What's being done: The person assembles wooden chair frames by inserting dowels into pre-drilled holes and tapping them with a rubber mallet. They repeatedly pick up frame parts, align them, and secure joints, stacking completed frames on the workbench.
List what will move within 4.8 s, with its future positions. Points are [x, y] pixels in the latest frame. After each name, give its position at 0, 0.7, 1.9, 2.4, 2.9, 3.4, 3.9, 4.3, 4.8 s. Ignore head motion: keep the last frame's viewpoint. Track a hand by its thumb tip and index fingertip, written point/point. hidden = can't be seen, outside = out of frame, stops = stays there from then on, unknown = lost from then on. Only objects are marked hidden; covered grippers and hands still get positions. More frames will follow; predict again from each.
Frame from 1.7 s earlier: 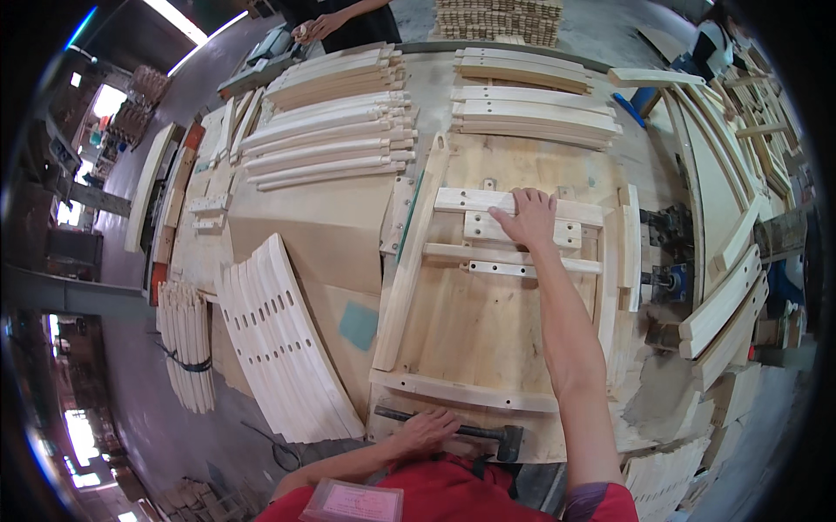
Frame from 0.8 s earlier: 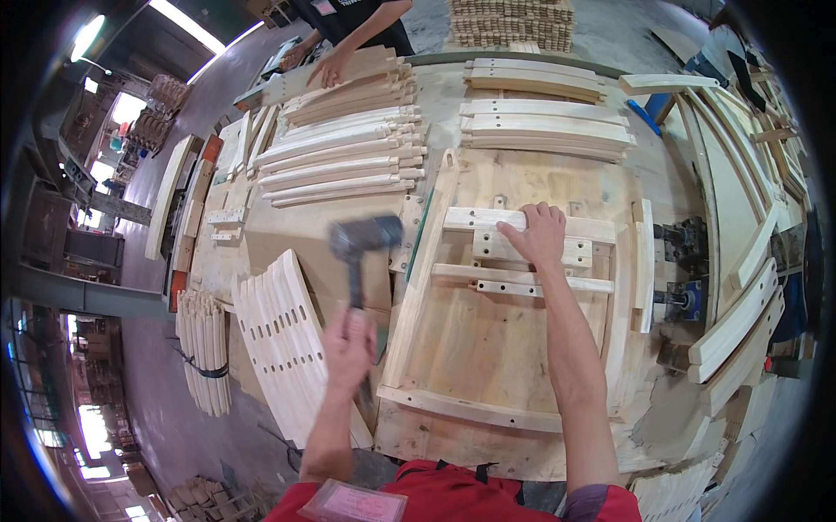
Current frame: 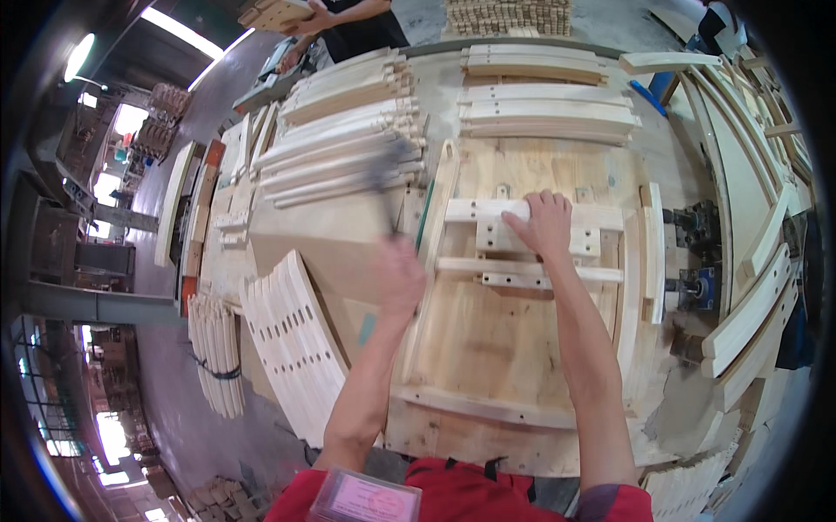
black rubber mallet: [387, 189] [163, 279] [427, 259] [415, 270] [492, 421] [484, 414] [498, 420] [490, 440] [489, 440]
assembled wooden chair frame: [525, 268] [542, 257] [535, 259] [541, 267] [561, 264] [655, 189] [746, 137] [747, 156] [747, 156]
left hand: [372, 232]/[375, 237] [327, 291]/[347, 300] [404, 297]/[400, 300] [411, 320]/[412, 322] [468, 452]/[451, 457] [476, 454]/[474, 448] [495, 460]/[480, 452] [469, 464]/[456, 446] [278, 427]/[277, 428]
right hand: [503, 220]/[523, 204] [528, 207]/[547, 193] [521, 205]/[540, 193] [531, 213]/[547, 197] [617, 378]/[643, 365] [710, 408]/[723, 378] [787, 235]/[786, 235] [779, 349]/[771, 345] [734, 437]/[727, 427]

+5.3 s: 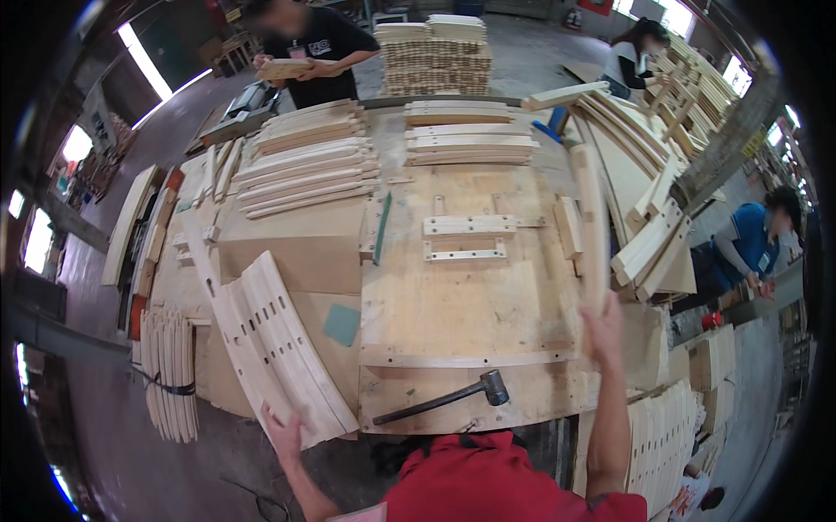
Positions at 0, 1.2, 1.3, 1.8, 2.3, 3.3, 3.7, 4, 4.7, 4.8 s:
curved slotted side rail: [229, 320] [395, 251] [396, 243] [383, 268] [391, 249] [391, 242] [393, 237] stops
curved side rail with round holes: [593, 235] [560, 253] stops
thin wooden crossbar: [307, 206] [307, 206] [314, 192] [318, 205] [491, 245] [476, 251] [476, 251] [476, 252] [474, 259] [474, 259]
left hand: [293, 404]/[272, 392] [390, 292]/[374, 269] [388, 291]/[372, 267] [381, 301]/[362, 279] [396, 296]/[374, 271] [397, 289]/[378, 265] stops
right hand: [586, 305]/[598, 290] [360, 181]/[353, 170] [343, 177]/[338, 172] [365, 201]/[366, 198] [474, 237]/[471, 230] [428, 243]/[431, 230] [427, 243]/[429, 231] [427, 242]/[428, 230] [478, 144]/[474, 129] [480, 148]/[475, 134]

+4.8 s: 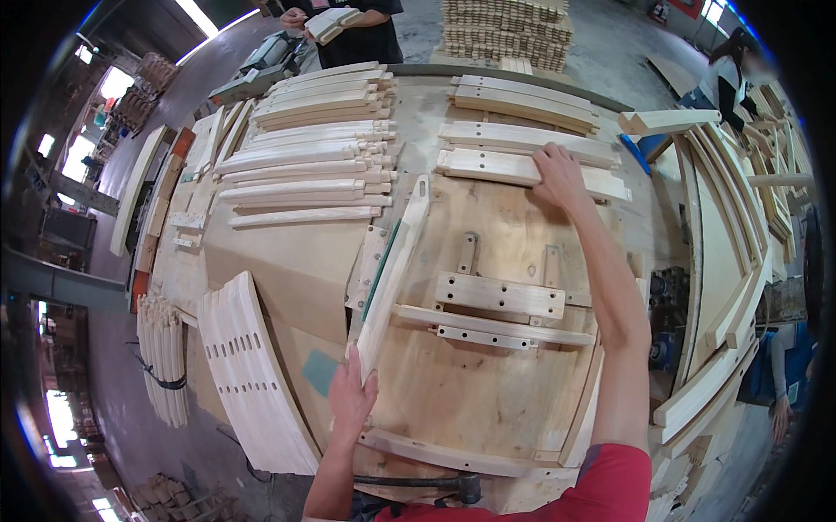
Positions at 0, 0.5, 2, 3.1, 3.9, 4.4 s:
curved side rail with round holes: [585, 405] [585, 405] [620, 369] [606, 379] [607, 373] [600, 373]
wide wooden crossbar with two holes: [528, 171] [520, 270] [523, 278] [516, 273] stops
left hand: [371, 379]/[349, 347] [373, 384]/[349, 353] [539, 282]/[530, 268] [560, 350]/[562, 339] [557, 347]/[554, 334] [558, 350]/[552, 334]
right hand: [535, 188]/[532, 162] [503, 297]/[508, 254] [591, 404]/[614, 390] [586, 405]/[606, 392] [586, 402]/[605, 390] [574, 403]/[596, 395]

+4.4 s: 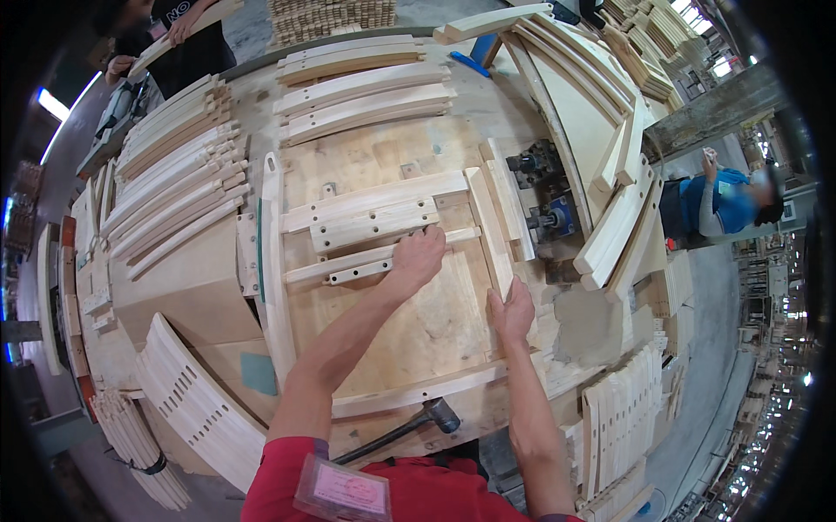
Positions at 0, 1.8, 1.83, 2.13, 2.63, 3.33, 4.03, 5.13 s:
curved side rail with round holes: [495, 251] [503, 255] [501, 253] [498, 255] [489, 260] [484, 260] [476, 253] [476, 253]
wide wooden crossbar with two holes: [376, 198] [376, 198] [376, 198] [376, 198] [376, 198] [361, 204] [348, 205] [366, 207]
left hand: [448, 250]/[435, 238] [460, 251]/[453, 236] [461, 250]/[453, 235] [459, 249]/[451, 234] [464, 245]/[455, 217] [413, 234]/[381, 185] [388, 444]/[376, 436] [69, 384]/[98, 313]
right hand: [491, 293]/[509, 278] [496, 296]/[515, 285] [495, 295]/[515, 284] [492, 301]/[513, 295] [487, 303]/[505, 300] [476, 308]/[495, 304] [308, 223]/[331, 197] [326, 227]/[347, 199]

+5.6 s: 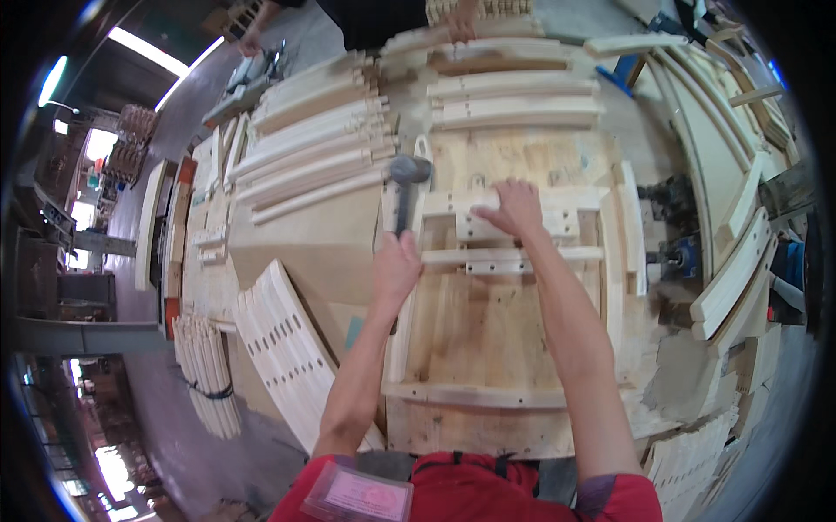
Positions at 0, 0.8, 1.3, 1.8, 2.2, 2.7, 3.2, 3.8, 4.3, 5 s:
black rubber mallet: [405, 189] [478, 438] stops
curved slotted side rail: [405, 294] [418, 303] [583, 54] [654, 50] stops
curved side rail with round holes: [613, 274] [640, 307] [770, 243] [766, 230] [764, 222] [761, 212] stops
thin wooden crossbar: [511, 254] [529, 248] [703, 109] [718, 125] stops
wide wooden crossbar with two holes: [512, 201] [536, 201] [718, 83] [733, 112] stops
curved slotted side rail: hidden hidden hidden hidden hidden hidden [421, 303] [442, 260] [442, 261] [415, 288]
curved side rail with round holes: hidden [757, 336] [757, 336] [757, 336] [764, 347] [771, 362] [686, 424] [643, 293] [651, 288] [636, 292]
thin wooden crossbar: hidden hidden hidden hidden hidden hidden hidden [347, 223] [347, 223] [324, 230]
left hand: [400, 236]/[389, 246] [415, 384]/[389, 364] [597, 267]/[562, 189] [363, 408]/[328, 394] [303, 450]/[303, 439] [332, 418]/[319, 413] [429, 421]/[416, 395] [449, 342]/[428, 326] [443, 338]/[416, 316] [353, 223]/[352, 207]
right hand: [473, 225]/[493, 200] [617, 399]/[639, 372] [768, 306]/[772, 290] [785, 226]/[793, 241] [738, 337]/[729, 332] [767, 378]/[764, 369] [650, 460]/[664, 418] [632, 331]/[657, 316] [641, 329]/[667, 316] [624, 333]/[650, 320]

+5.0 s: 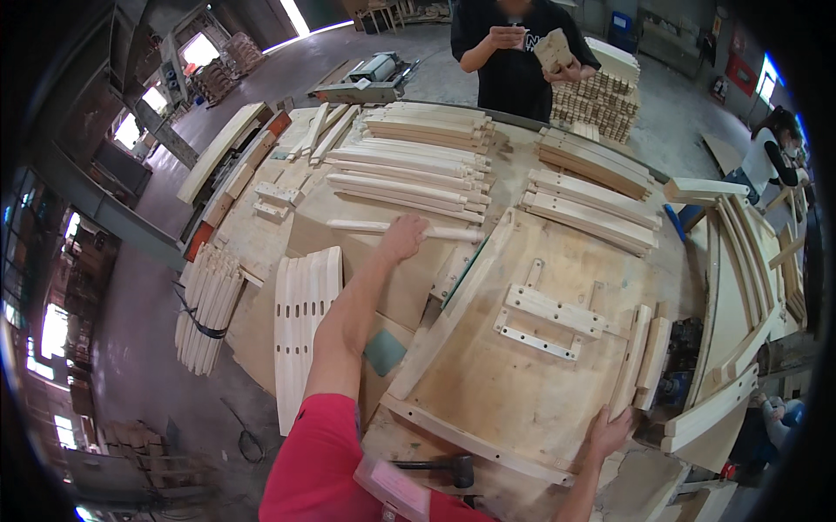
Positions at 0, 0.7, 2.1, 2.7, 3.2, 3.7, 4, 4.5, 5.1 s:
curved slotted side rail: [455, 307] [455, 307] [475, 282] [474, 286] [478, 278] [474, 277] [477, 283] [476, 283] [510, 268]
thin wooden crossbar: [402, 230] [569, 350] [550, 335] [546, 339] [537, 346] stops
wide wooden crossbar with two holes: [588, 218] [588, 218] [588, 218] [588, 218] [588, 218] [579, 248] [575, 288] [570, 289] [590, 286]
left hand: [427, 236]/[431, 223] [484, 384]/[485, 359] [455, 338]/[444, 306] [453, 341]/[443, 312] [455, 338]/[445, 307] [455, 337]/[443, 307] [457, 341]/[445, 309] [455, 343]/[443, 312] [583, 282]/[572, 275]
right hand: [606, 406]/[630, 403] [531, 349]/[526, 324] [499, 316]/[500, 304] [497, 321]/[498, 308] [580, 229]/[582, 210] [577, 260]/[577, 235] [556, 297]/[561, 273] [553, 281]/[558, 277] [597, 290]/[605, 275]

